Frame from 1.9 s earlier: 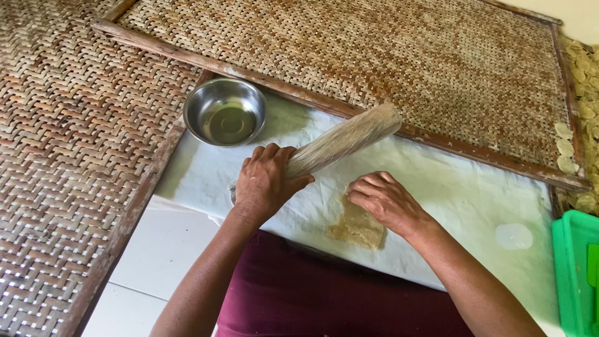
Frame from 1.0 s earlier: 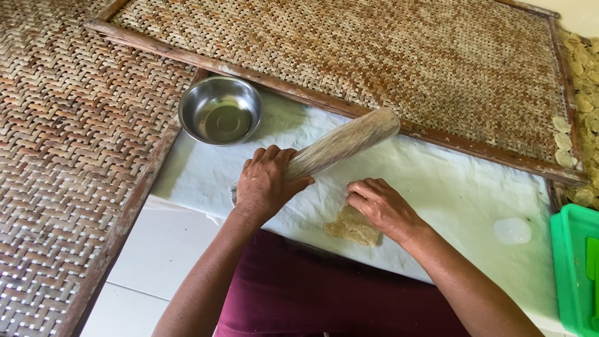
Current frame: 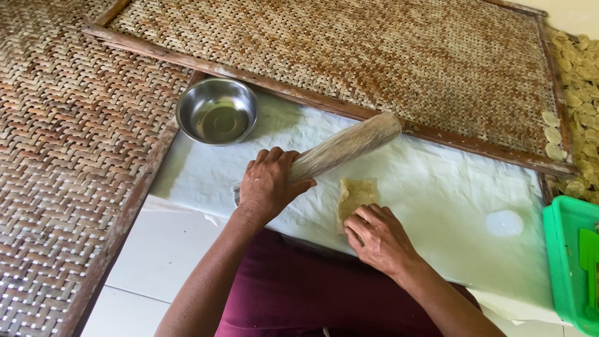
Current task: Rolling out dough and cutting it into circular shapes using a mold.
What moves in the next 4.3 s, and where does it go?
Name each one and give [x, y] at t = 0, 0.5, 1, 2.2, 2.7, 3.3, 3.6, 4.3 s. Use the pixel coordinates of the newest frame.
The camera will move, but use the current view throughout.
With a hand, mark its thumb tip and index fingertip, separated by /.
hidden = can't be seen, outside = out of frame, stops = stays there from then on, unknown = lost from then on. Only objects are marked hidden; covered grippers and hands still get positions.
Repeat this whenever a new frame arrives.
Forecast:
plastic-wrapped wooden rolling pin: [319, 159] [338, 220] [344, 206] [346, 173] [345, 192] [353, 163] [351, 174] [340, 153]
yellow dough sheet: [358, 204] [355, 193] [355, 193] [348, 207] [347, 216] [349, 206] stops
left hand: [312, 187]/[295, 158] [325, 241]/[321, 208] [336, 196]/[330, 161] [333, 140]/[335, 112] [329, 185]/[330, 153] [333, 117]/[343, 88] [335, 144]/[340, 111] [325, 175]/[309, 148]
right hand: [349, 233]/[351, 226] [388, 207]/[386, 189] [378, 202]/[378, 179] [371, 152]/[372, 128] [369, 195]/[378, 167] [380, 137]/[389, 117] [378, 152]/[385, 130] [437, 169]/[444, 153]

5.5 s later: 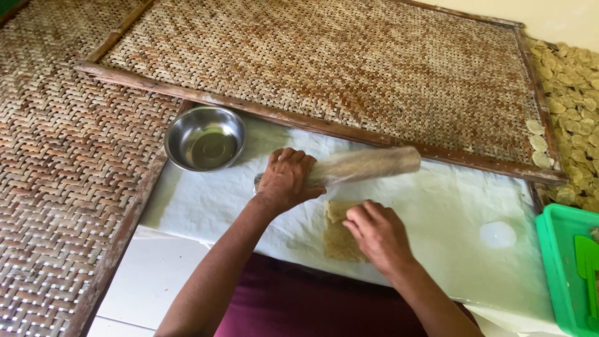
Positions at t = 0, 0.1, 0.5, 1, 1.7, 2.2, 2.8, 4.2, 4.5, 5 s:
plastic-wrapped wooden rolling pin: [338, 170] [339, 184] [346, 193] [342, 211] [349, 188] [343, 216] [345, 177] [349, 171] [348, 182] [347, 224]
yellow dough sheet: [343, 230] [347, 230] [346, 223] [344, 229] [346, 220] [344, 196] [344, 205] [343, 206] [345, 201] [346, 190]
left hand: [323, 194]/[310, 164] [324, 205]/[314, 175] [341, 179]/[331, 151] [327, 214]/[323, 177] [315, 197]/[323, 166] [328, 224]/[318, 186] [321, 139]/[320, 106] [327, 132]/[327, 103] [334, 174]/[324, 147] [321, 238]/[323, 200]
right hand: [353, 221]/[354, 214] [369, 205]/[377, 196] [374, 172]/[375, 155] [371, 218]/[386, 186] [370, 209]/[372, 173] [362, 230]/[373, 198] [368, 150]/[369, 130] [370, 141]/[374, 122] [365, 183]/[372, 154] [367, 247]/[375, 213]

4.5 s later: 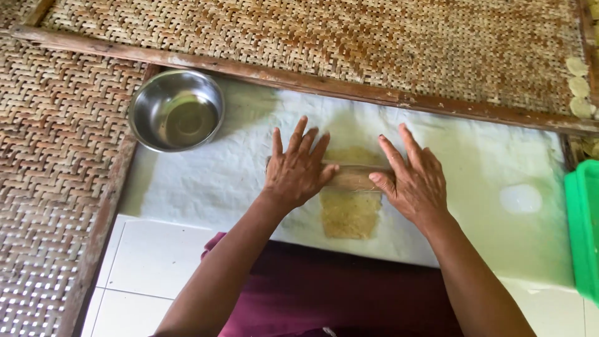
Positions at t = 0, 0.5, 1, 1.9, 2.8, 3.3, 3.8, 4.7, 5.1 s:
plastic-wrapped wooden rolling pin: [354, 177] [353, 226] [361, 197] [357, 184] [356, 158] [356, 180] [354, 152] [347, 185] [343, 193]
yellow dough sheet: [350, 200] [352, 189] [356, 175] [348, 201] [347, 197] [349, 202] [354, 193] [350, 162] [346, 164]
left hand: [337, 168]/[325, 135] [324, 243]/[325, 199] [348, 193]/[335, 144] [331, 160]/[323, 126] [322, 117]/[319, 79] [330, 195]/[328, 162] [328, 177]/[317, 142] [341, 174]/[325, 136] [321, 183]/[311, 150]
right hand: [374, 178]/[383, 141] [376, 251]/[385, 212] [382, 192]/[385, 158] [379, 166]/[380, 142] [375, 121]/[379, 102] [371, 203]/[380, 173] [362, 223]/[362, 215] [378, 170]/[376, 147] [369, 191]/[376, 159]

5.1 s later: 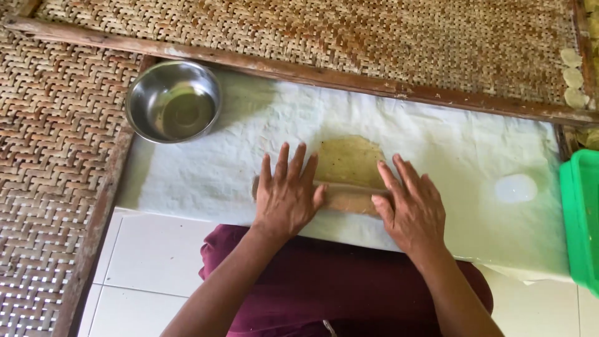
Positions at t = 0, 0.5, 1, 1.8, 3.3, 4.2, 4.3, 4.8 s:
plastic-wrapped wooden rolling pin: [346, 198] [349, 183] [345, 185] [348, 203] [349, 215] [346, 206] [344, 215] [348, 197]
yellow dough sheet: [350, 168] [350, 166] [347, 165] [352, 179] [355, 191] [345, 184] [346, 185] [349, 215]
left hand: [324, 188]/[313, 153] [325, 145]/[320, 108] [321, 164]/[320, 127] [327, 194]/[320, 154] [319, 220]/[326, 179] [328, 187]/[319, 145] [328, 201]/[317, 160] [331, 171]/[325, 131]
right hand: [374, 197]/[381, 163] [377, 148]/[377, 128] [373, 165]/[375, 140] [374, 194]/[393, 163] [372, 232]/[379, 189] [369, 193]/[371, 163] [367, 216]/[373, 182] [373, 170]/[376, 144]

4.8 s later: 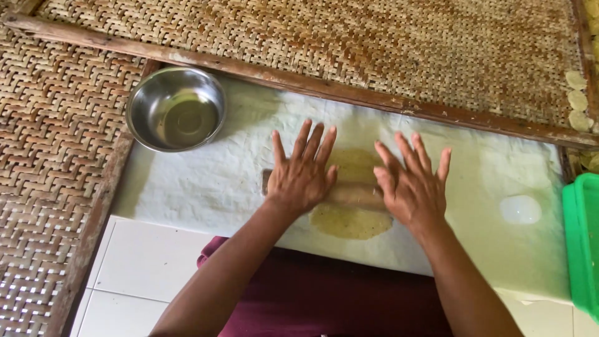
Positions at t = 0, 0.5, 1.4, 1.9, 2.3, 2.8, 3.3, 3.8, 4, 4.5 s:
plastic-wrapped wooden rolling pin: [352, 195] [354, 182] [350, 213] [351, 198] [355, 146] [347, 182] [349, 197] [346, 212] [346, 223] [349, 167]
yellow dough sheet: [353, 213] [353, 200] [354, 186] [353, 177] [351, 187] [348, 203] [350, 171] [349, 177] [349, 185] [346, 196]
left hand: [336, 168]/[331, 128] [336, 156]/[328, 119] [332, 217]/[322, 175] [341, 198]/[329, 156] [343, 94]/[335, 54] [331, 168]/[320, 133] [328, 194]/[320, 158] [321, 223]/[318, 183] [318, 248]/[319, 203] [329, 143]/[335, 105]
right hand: [379, 168]/[382, 143] [373, 156]/[377, 131] [371, 237]/[394, 193] [368, 204]/[394, 166] [376, 104]/[386, 78] [369, 171]/[377, 143] [363, 210]/[377, 173] [358, 250]/[376, 201] [359, 276]/[381, 223] [365, 151]/[372, 122]

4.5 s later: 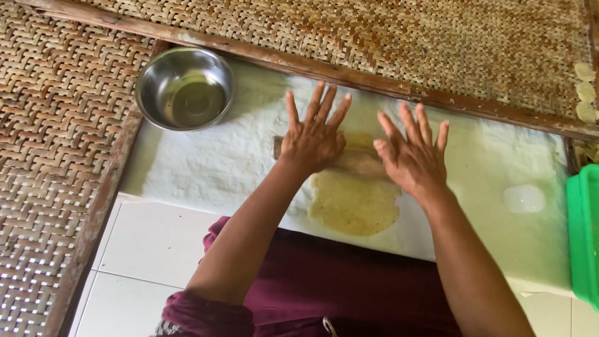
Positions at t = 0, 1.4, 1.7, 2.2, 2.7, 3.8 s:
plastic-wrapped wooden rolling pin: [358, 161] [358, 199] [359, 203] [365, 214] [368, 151] [370, 184]
yellow dough sheet: [355, 190] [360, 173] [359, 174] [360, 177] [355, 179] [357, 206]
left hand: [339, 135]/[347, 96] [351, 185]/[348, 140] [353, 194]/[345, 150] [318, 223]/[350, 189] [362, 120]/[357, 73] [339, 196]/[347, 157]
right hand: [376, 144]/[384, 114] [378, 189]/[383, 153] [380, 192]/[387, 157] [389, 241]/[395, 202] [389, 124]/[394, 91] [385, 211]/[391, 168]

